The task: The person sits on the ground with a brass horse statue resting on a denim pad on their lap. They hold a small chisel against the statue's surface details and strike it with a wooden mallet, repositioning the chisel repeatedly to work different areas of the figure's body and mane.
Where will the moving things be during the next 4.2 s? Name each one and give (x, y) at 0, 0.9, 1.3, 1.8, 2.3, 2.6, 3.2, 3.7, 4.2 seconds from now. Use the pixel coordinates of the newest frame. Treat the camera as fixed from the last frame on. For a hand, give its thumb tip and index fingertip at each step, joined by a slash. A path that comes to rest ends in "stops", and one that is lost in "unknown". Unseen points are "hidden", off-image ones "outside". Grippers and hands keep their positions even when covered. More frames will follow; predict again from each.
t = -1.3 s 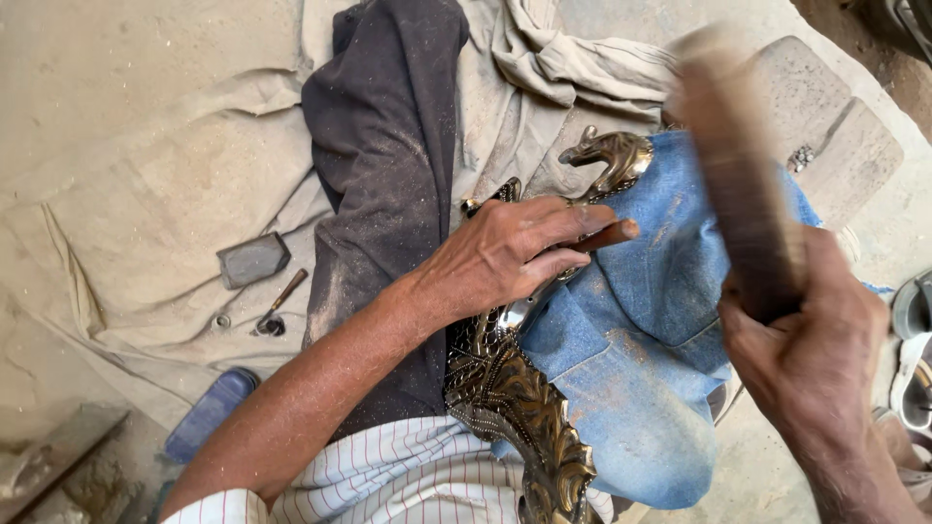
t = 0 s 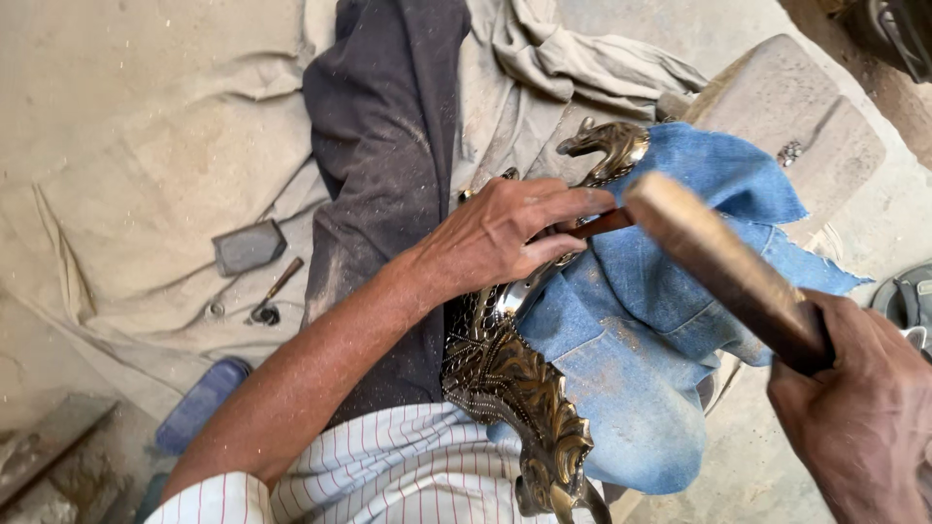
wooden mallet: (728, 269) (791, 252) (765, 259) (870, 244) (760, 268) (748, 273) (778, 262) (808, 390) (871, 196)
small brown chisel: (597, 224) (602, 225) (602, 227) (606, 227) (607, 226) (606, 224) (594, 200) (579, 173) (606, 167)
left hand: (582, 256)/(618, 196) (582, 258)/(619, 204) (583, 259)/(619, 207) (584, 258)/(621, 207) (584, 255)/(624, 204) (584, 256)/(622, 204) (589, 224)/(620, 166) (594, 201)/(603, 139) (609, 203)/(621, 145)
right hand: (779, 337)/(807, 302) (791, 338)/(817, 312) (790, 327)/(815, 302) (783, 332)/(809, 318) (782, 345)/(805, 319) (782, 335)/(812, 333) (761, 360)/(789, 332) (702, 373)/(731, 363) (757, 310)/(783, 289)

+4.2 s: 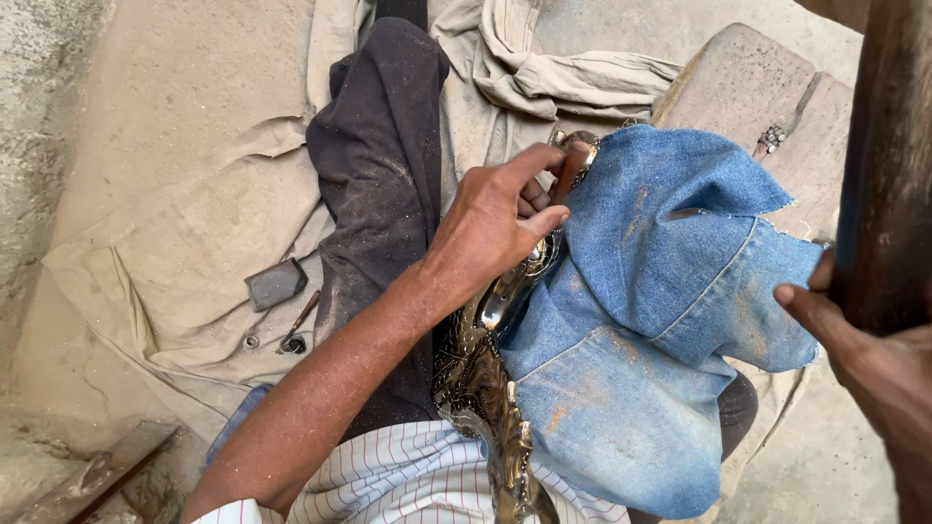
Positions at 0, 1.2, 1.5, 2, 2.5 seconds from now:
wooden mallet: (888, 167) (748, 123) (693, 164) (694, 157) (815, 112)
right hand: (780, 307)/(806, 282) (766, 236)/(761, 146) (762, 236)/(749, 151) (763, 212)/(760, 134) (760, 195)/(773, 145)

